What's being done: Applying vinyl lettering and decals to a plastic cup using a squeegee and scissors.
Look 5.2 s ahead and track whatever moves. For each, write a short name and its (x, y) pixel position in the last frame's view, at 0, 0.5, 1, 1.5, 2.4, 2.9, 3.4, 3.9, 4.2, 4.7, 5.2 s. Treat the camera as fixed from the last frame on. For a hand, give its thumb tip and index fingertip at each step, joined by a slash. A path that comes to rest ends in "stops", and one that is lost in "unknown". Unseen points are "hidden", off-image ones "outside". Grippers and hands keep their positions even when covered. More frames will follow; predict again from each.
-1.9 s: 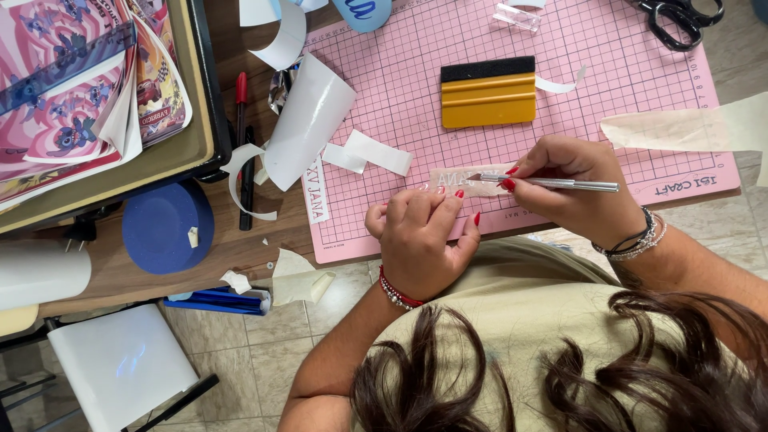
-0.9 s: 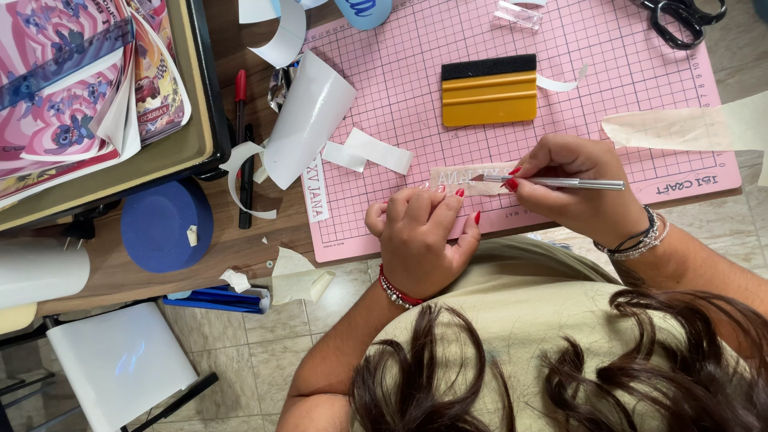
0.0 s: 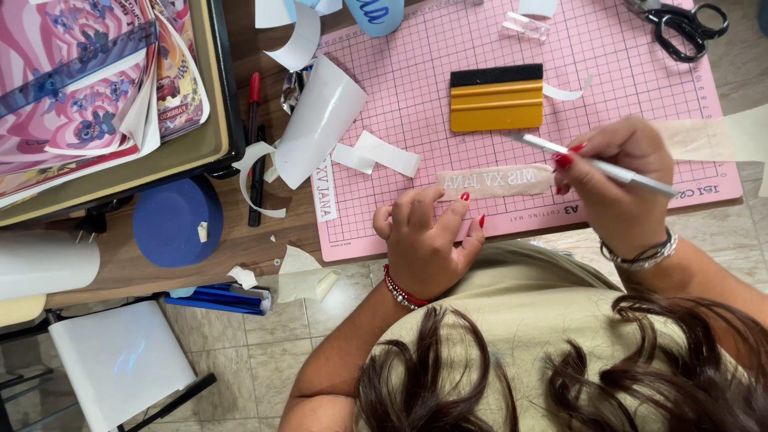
silver craft knife: (594, 164) (560, 207) (535, 204) (529, 209) (532, 213) (565, 208) (589, 133) (573, 167) stops
tape strip with MIS XV JANA lettering: (497, 180) (496, 179) (497, 179) (497, 181) (496, 181) (495, 181) (463, 206) (394, 187) (405, 204) (411, 209) (414, 178)
left hand: (481, 223)/(463, 205) (483, 223)/(461, 208) (484, 223)/(463, 208) (480, 221)/(464, 208) (479, 221)/(465, 207) (480, 223)/(464, 207) (442, 222)/(435, 217) (394, 181)/(401, 205) (402, 196)/(412, 209) (416, 195)/(420, 212) (438, 195)/(440, 199)
right hand: (563, 158)/(579, 151) (537, 220)/(558, 206) (537, 215)/(546, 211) (532, 218)/(541, 218) (538, 221)/(545, 225) (566, 211)/(576, 215) (578, 165)/(581, 148) (477, 201)/(484, 171) (446, 201)/(459, 183) (455, 193)/(464, 191) (481, 190)/(490, 190)

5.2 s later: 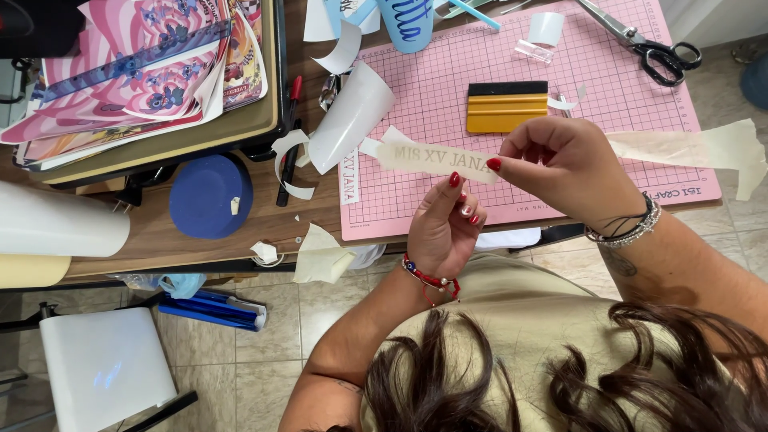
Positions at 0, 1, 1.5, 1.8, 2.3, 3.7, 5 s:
tape strip with MIS XV JANA lettering: (438, 158) (596, 157) (606, 167) (566, 199) (517, 175) (532, 167) (533, 173)
light blue Anitta cup: (406, 19) outside (511, 41) (501, 128) (500, 146) (509, 145) (512, 144)
left hand: (457, 178)/(458, 182) outside (451, 41)/(432, 40) (445, 128)/(431, 119) (445, 148)/(417, 133) (483, 176)/(442, 132) (479, 175)/(443, 133)
right hand: (498, 166)/(505, 167) (665, 156)/(693, 156) (694, 160)/(720, 162) (642, 178)/(660, 179) (575, 169)/(590, 170) (582, 165)/(598, 166) (586, 179)/(600, 179)

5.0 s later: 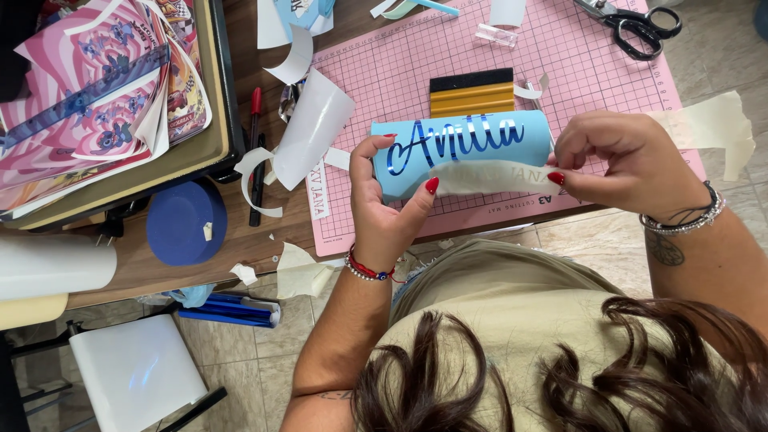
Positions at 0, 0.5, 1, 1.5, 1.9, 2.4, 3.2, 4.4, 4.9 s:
tape strip with MIS XV JANA lettering: (492, 176) (482, 199) (483, 176) (490, 169) (490, 169) (461, 178) (449, 177) (443, 161) (445, 157)
light blue Anitta cup: (461, 151) (463, 150) (464, 148) (463, 147) (463, 147) (433, 158) (419, 157) (412, 145) (416, 143)
left hand: (432, 185)/(391, 144) (410, 180)/(393, 141) (428, 186)/(394, 141) (440, 189)/(394, 138) (441, 187)/(391, 142) (412, 198)/(364, 153) (397, 194)/(375, 167) (385, 169)/(380, 170) (389, 164)/(379, 164)
right hand: (552, 175)/(566, 174) (542, 187)/(550, 182) (536, 170)/(544, 165) (550, 161)/(558, 160) (546, 167)/(555, 158) (517, 177)/(521, 169) (510, 174)/(511, 168) (497, 160)/(501, 155) (498, 149)/(514, 151)

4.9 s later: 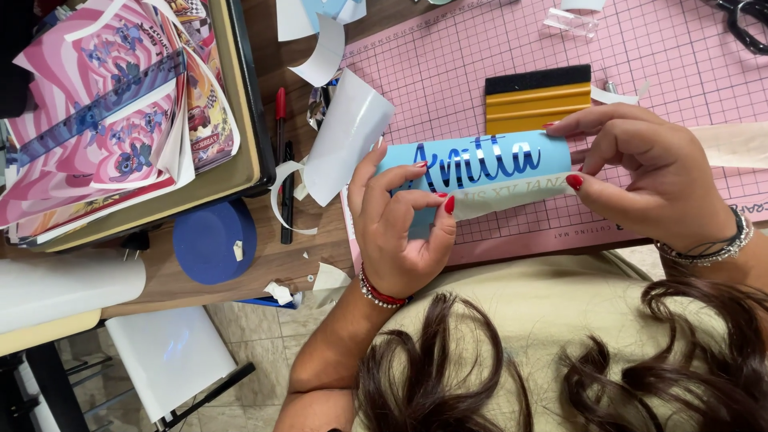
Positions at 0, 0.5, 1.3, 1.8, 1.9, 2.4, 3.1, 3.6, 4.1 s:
tape strip with MIS XV JANA lettering: (510, 192) (509, 191) (492, 199) stops
left hand: (446, 204)/(434, 204) (443, 200)/(433, 199) (422, 207)/(418, 211) (426, 209)/(419, 214) stops
right hand: (572, 179)/(594, 183) (570, 176)/(593, 185) (552, 186)/(572, 186) (551, 186)/(570, 184) (552, 185)/(570, 184) (552, 190)/(575, 188) stops

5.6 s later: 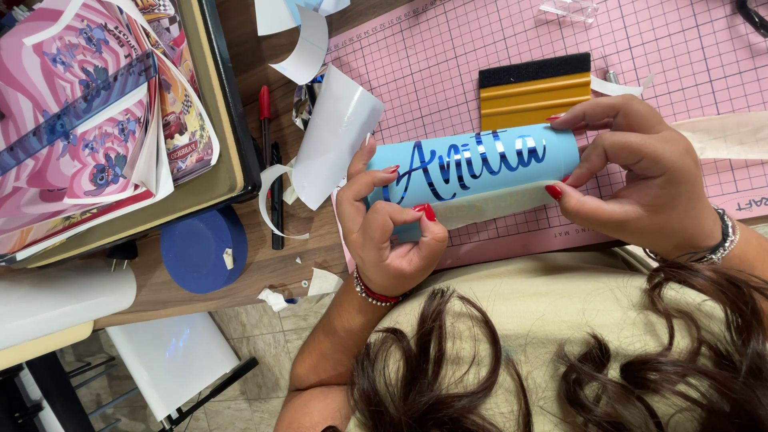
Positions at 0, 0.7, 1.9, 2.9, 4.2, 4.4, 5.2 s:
tape strip with MIS XV JANA lettering: (492, 203) (493, 203) (493, 202) (498, 194) (545, 178) (554, 180) (562, 106)
light blue Anitta cup: (473, 170) (473, 171) (473, 170) (467, 165) (423, 137) stops
black-handled scissors: (751, 13) (751, 13) (751, 13) (751, 13) (751, 13) (751, 13) outside
left hand: (419, 214)/(411, 221) (422, 213)/(412, 221) (422, 213)/(412, 221) (432, 211)/(424, 208) (505, 220)/(469, 145) (483, 185)/(474, 185) (467, 147)/(461, 151)
right hand: (550, 188)/(572, 186) (551, 188)/(575, 187) (554, 186)/(577, 185) (556, 183)/(575, 179) (623, 176)/(647, 176) (634, 174)/(654, 170) outside

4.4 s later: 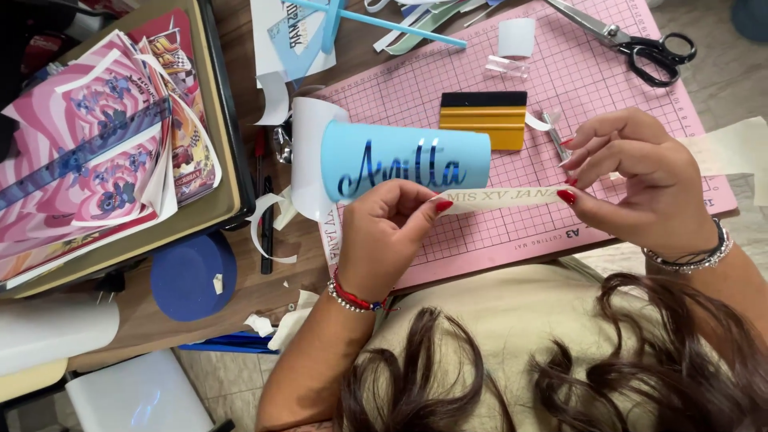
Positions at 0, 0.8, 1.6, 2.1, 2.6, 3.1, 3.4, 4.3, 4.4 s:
tape strip with MIS XV JANA lettering: (502, 198) (494, 135) (474, 131) (466, 115) (493, 124) (506, 140) (511, 146) (509, 124) (506, 121)
black-handled scissors: (626, 43) (625, 45) outside (688, 243) (502, 246) (505, 226) (509, 226) (515, 208) (515, 204)
left hand: (444, 202)/(437, 203) (426, 169)/(423, 173) (416, 172)/(411, 181) (404, 177)/(396, 183) (424, 190)/(413, 197) (432, 198)/(420, 201) (435, 199)/(424, 202) (443, 186)/(429, 190) (445, 184)/(432, 188)
right hand: (564, 192)/(577, 188) (642, 67)/(685, 65) outside/(740, 236) (631, 271)/(635, 239) (521, 295)/(509, 253) (520, 278)/(525, 248) (520, 274)/(528, 249) (511, 249)/(530, 242) (512, 243)/(530, 238)

